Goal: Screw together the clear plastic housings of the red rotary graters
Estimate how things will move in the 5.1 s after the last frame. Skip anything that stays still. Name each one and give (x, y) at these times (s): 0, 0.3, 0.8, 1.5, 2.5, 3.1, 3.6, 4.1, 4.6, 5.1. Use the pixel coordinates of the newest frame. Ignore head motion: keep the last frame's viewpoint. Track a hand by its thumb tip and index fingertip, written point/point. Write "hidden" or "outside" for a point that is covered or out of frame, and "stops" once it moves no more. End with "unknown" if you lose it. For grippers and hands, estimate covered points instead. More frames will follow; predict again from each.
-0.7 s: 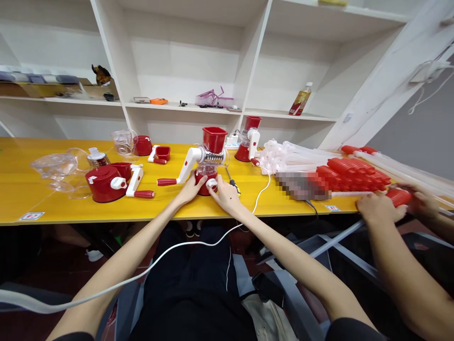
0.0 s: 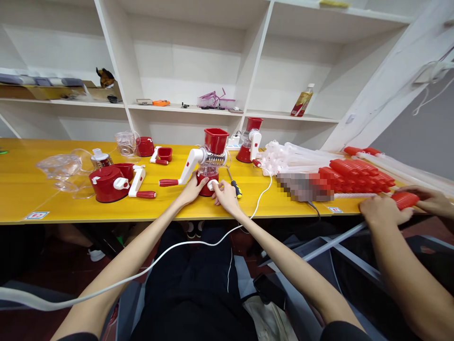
white crank handle with red grip: (188, 169) (188, 169) (188, 169) (190, 167) (193, 168) (192, 170) (195, 174) (196, 173) (194, 171) (188, 167)
left hand: (206, 177)/(204, 172) (207, 177)/(204, 172) (205, 174)/(204, 172) (191, 178)/(183, 173) (194, 184)/(184, 186) (199, 147)/(198, 154) (202, 166)/(194, 170) (202, 165)/(196, 169) (197, 169)/(193, 166) (216, 192)/(205, 174)

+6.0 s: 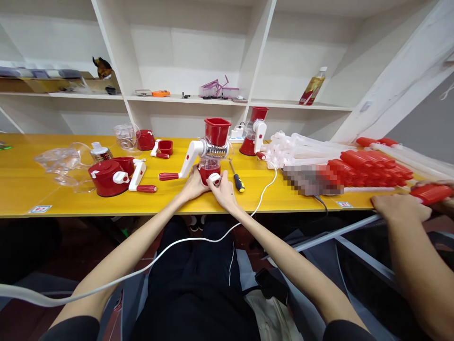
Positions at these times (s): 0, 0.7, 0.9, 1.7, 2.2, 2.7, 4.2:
red grater base with clear housing: (211, 167) (209, 167) (208, 167) (203, 159) (204, 160) (206, 164) (212, 166)
red food pusher cup: (217, 131) (217, 131) (217, 131) (217, 131) (217, 131) (217, 131) (248, 105)
left hand: (217, 186)/(210, 167) (217, 185)/(209, 167) (217, 184)/(208, 166) (213, 175)/(198, 160) (216, 178)/(200, 160) (216, 180)/(200, 163) (218, 187)/(205, 167)
right hand: (208, 177)/(214, 180) (209, 181)/(216, 178) (209, 180)/(216, 178) (214, 168)/(205, 173) (218, 167)/(209, 172) (221, 179)/(216, 182) (239, 96)/(252, 87)

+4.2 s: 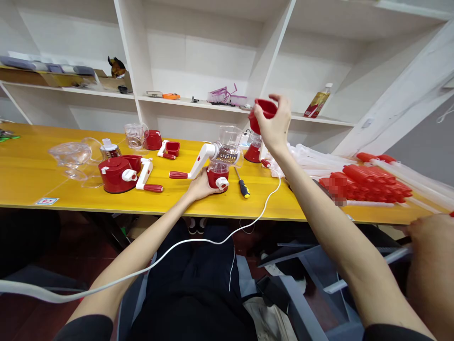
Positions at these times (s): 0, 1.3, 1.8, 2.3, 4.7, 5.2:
red grater base with clear housing: (220, 170) (219, 170) (218, 171) (217, 166) (203, 169) (202, 168)
red food pusher cup: (262, 115) (253, 173) stops
white crank handle with red grip: (200, 162) (200, 162) (203, 161) (211, 166) (221, 169) (221, 169)
left hand: (225, 191)/(213, 171) (224, 188)/(214, 168) (196, 164)/(192, 160) (202, 176)/(199, 182) (213, 173)/(197, 164) (212, 172)/(195, 165)
right hand: (255, 106)/(267, 98) (223, 175)/(232, 170) (214, 173)/(226, 169) (214, 168)/(216, 164) (208, 194)/(212, 187) (210, 201)/(212, 195)

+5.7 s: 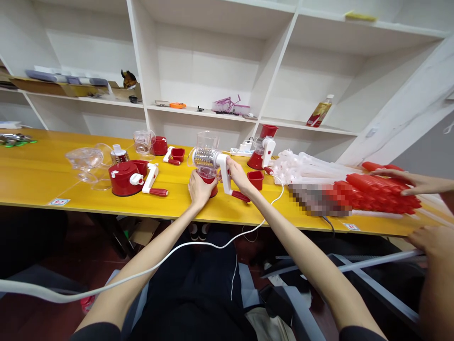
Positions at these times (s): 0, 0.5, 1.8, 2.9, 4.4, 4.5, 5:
white crank handle with red grip: (225, 175) (225, 177) (224, 175) (227, 175) (233, 183) (233, 183) (229, 183)
metal grating drum: (204, 157) (204, 157) (204, 157) (204, 156) (178, 168) (181, 171) (189, 175)
left hand: (216, 178)/(199, 171) (216, 178)/(200, 170) (215, 177)/(201, 170) (197, 146)/(200, 156) (173, 158)/(170, 159) (176, 161)/(172, 161) (189, 174)/(186, 177)
right hand: (225, 156)/(219, 166) (225, 170)/(214, 182) (221, 167)/(207, 177) (228, 168)/(216, 180) (226, 184)/(235, 182) stops

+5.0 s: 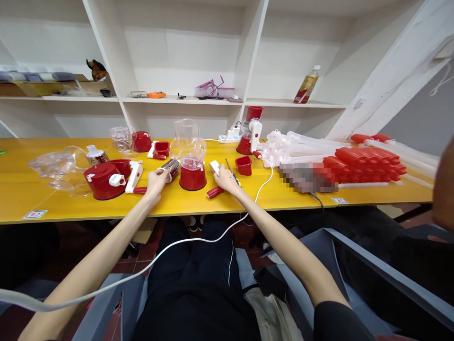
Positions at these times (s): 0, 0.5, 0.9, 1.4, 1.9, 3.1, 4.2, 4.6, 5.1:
white crank handle with red grip: (216, 173) (221, 173) (227, 172) (205, 196) (198, 207) (200, 191) (203, 198) (205, 192) (201, 195)
metal grating drum: (170, 170) (161, 170) stops
left hand: (172, 169)/(169, 173) (162, 175)/(160, 174) (196, 178)/(192, 173) (200, 191)/(192, 169) (195, 200)/(189, 183) (183, 176)/(176, 182) (181, 181)/(184, 186) (186, 177)/(174, 183) (183, 178)/(178, 187)

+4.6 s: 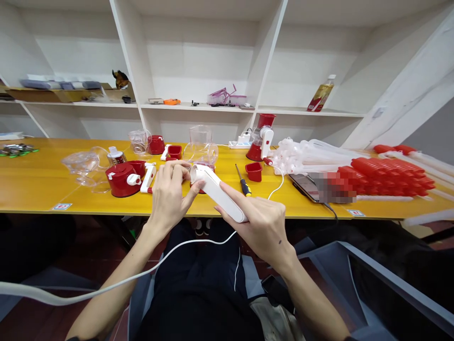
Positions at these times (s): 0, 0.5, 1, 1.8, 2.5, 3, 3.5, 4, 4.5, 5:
red grater base with clear housing: (203, 156) (203, 156) (203, 156) (203, 156) (203, 156) (203, 156) (203, 156) (203, 156) (203, 156) (204, 170)
white crank handle with red grip: (219, 193) (214, 196) (211, 195) (211, 192) (226, 178) (207, 202) (229, 188) (228, 174) (225, 173) (228, 170)
flat white handle cover: hidden hidden hidden hidden (213, 189) (217, 187) (228, 182) (224, 171) stops
left hand: (201, 178)/(189, 183) (198, 179)/(192, 187) (195, 175)/(189, 185) (198, 178)/(194, 181) (192, 174)/(189, 179) (195, 178)/(192, 184) (201, 180)/(202, 180) (190, 184)/(191, 184) (198, 189)/(193, 180) (215, 172)/(198, 164)
right hand: (221, 206)/(222, 184) (216, 208)/(215, 188) (212, 208)/(213, 188) (211, 204)/(213, 184) (226, 190)/(228, 168) (221, 196)/(219, 183) (238, 188)/(241, 180) (224, 178)/(235, 173) (216, 183)/(226, 174) (216, 182)/(225, 172)

